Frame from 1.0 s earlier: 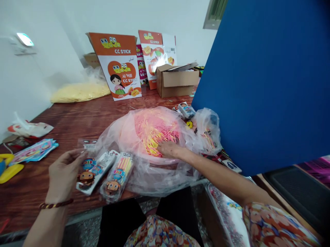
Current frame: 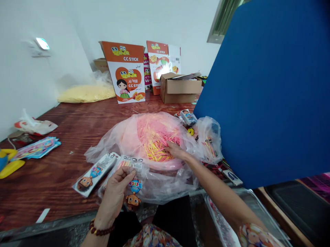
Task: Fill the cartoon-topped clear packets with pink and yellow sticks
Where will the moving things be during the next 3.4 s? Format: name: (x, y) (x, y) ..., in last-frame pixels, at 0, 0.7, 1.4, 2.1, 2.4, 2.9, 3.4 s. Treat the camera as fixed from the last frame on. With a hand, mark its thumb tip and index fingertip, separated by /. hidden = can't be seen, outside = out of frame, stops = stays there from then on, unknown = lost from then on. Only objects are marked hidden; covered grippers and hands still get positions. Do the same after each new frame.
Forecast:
clear cartoon packet: (135, 185) (137, 187) (143, 186) (144, 180) (144, 180) (149, 179) (147, 180)
bunch of pink sticks: hidden hidden hidden (168, 145) (167, 144) (163, 142) (159, 149)
left hand: (136, 172)/(134, 173) (138, 173)/(135, 174) (145, 173)/(142, 174) (149, 164)/(147, 168) (150, 165)/(147, 169) (150, 165)/(151, 169) (150, 165)/(151, 167)
right hand: (166, 148)/(166, 150) (164, 151)/(163, 152) (164, 148)/(165, 149) (169, 137)/(167, 137) (165, 138)/(164, 141) (162, 136)/(161, 136) (156, 144)/(152, 147)

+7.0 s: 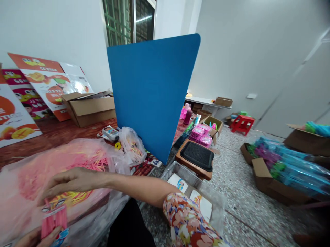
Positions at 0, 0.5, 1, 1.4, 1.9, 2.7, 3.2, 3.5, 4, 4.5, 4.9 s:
clear cartoon packet: (55, 226) outside outside outside stops
bunch of pink sticks: (55, 222) (52, 236) outside outside stops
right hand: (37, 207)/(42, 202) (46, 230)/(55, 220) outside (60, 200)/(64, 203) (97, 187)/(89, 192) (80, 184)/(82, 182) (91, 180)/(92, 181) (92, 177)/(93, 179) (86, 177)/(90, 177) (86, 179)/(89, 182) (85, 179)/(91, 182)

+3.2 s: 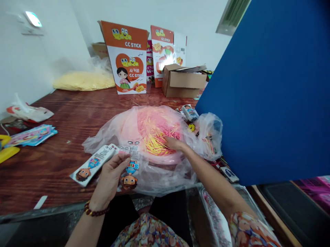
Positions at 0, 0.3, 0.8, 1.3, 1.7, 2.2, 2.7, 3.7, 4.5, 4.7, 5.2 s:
clear cartoon packet: (131, 167) (135, 168) (143, 168) (142, 171) (140, 171) (146, 170) (148, 171) (149, 173) (154, 162) (152, 159) (146, 153)
bunch of pink sticks: hidden hidden hidden hidden hidden (168, 140) (168, 137) (163, 142) (158, 147) (154, 151) (149, 144)
left hand: (131, 160)/(129, 157) (135, 160)/(133, 159) (143, 159)/(141, 158) (144, 158)/(142, 157) (143, 159)/(140, 159) (149, 157)/(146, 159) (154, 158)/(152, 162) (153, 158)/(153, 166) (154, 149)/(157, 150) (154, 145)/(156, 147) (145, 141)/(148, 143)
right hand: (166, 144)/(165, 145) (168, 142)/(168, 144) (166, 140)/(167, 141) (165, 141)/(166, 145) (165, 141)/(168, 146) (168, 139)/(166, 141) (169, 131)/(167, 132) (164, 136)/(162, 137) (161, 136)/(156, 127) (158, 143)/(150, 134) (156, 137)/(156, 140)

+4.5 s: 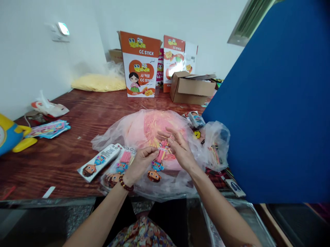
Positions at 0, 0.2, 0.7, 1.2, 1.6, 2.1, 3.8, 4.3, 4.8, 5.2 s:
clear cartoon packet: (157, 165) (156, 162) (150, 156) (142, 161) (114, 160) (118, 165) (125, 166) stops
bunch of pink sticks: (162, 151) (158, 154) (153, 147) (145, 149) (119, 148) (123, 156) (128, 158) stops
left hand: (159, 152)/(161, 154) (159, 148)/(160, 150) (151, 143)/(154, 145) (149, 153)/(150, 151) (124, 153)/(124, 150) (123, 159)/(120, 152) (111, 151)/(102, 150) (106, 150)/(98, 151) (100, 148)/(97, 148) (95, 145)/(94, 144)
right hand: (167, 140)/(162, 131) (163, 146)/(156, 137) (162, 140)/(162, 144) (147, 148)/(152, 151) (150, 148)/(150, 147) (160, 150)/(161, 152) (170, 152)/(170, 153) (170, 145)/(171, 149) (172, 144)/(173, 147) (169, 147)/(170, 148)

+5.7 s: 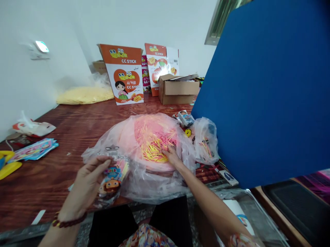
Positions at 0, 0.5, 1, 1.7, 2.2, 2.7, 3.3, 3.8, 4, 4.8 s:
clear cartoon packet: (112, 173) (131, 182) (141, 181) (143, 182) (144, 179) (145, 178) (145, 180) (145, 180) (146, 180) (144, 172)
bunch of pink and yellow sticks: hidden (166, 148) (165, 145) (162, 143) (161, 147) (157, 149) (163, 149) (162, 150) (159, 151) (146, 163)
left hand: (111, 162)/(108, 159) (134, 170)/(131, 169) (148, 166)/(145, 170) (148, 169)/(149, 175) (147, 168)/(148, 173) (147, 165)/(149, 165) (146, 166)/(149, 170) (145, 167)/(148, 168) (146, 166)/(148, 167) (141, 161)/(144, 158)

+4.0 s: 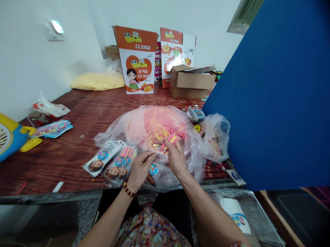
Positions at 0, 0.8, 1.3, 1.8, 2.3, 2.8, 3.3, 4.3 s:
clear cartoon packet: (154, 169) (151, 161) (136, 162) (124, 162) (127, 165) (128, 164) (114, 164) (126, 157)
bunch of pink and yellow sticks: (169, 143) (154, 153) (140, 151) (128, 153) (134, 157) (134, 156) (117, 152) (129, 151)
single pink stick: hidden hidden hidden hidden hidden (136, 144) (158, 142) hidden
left hand: (156, 155)/(157, 156) (152, 150)/(154, 147) (142, 155)/(143, 155) (132, 160)/(133, 155) (136, 163)/(137, 159) (135, 163)/(137, 157) (119, 156)/(117, 155) (109, 150)/(101, 148)
right hand: (166, 140)/(161, 142) (160, 148)/(161, 150) (141, 152)/(143, 152) (135, 148)/(135, 148) (137, 145)/(139, 149) (137, 140)/(138, 141) (155, 134)/(157, 135) (171, 154)/(168, 153)

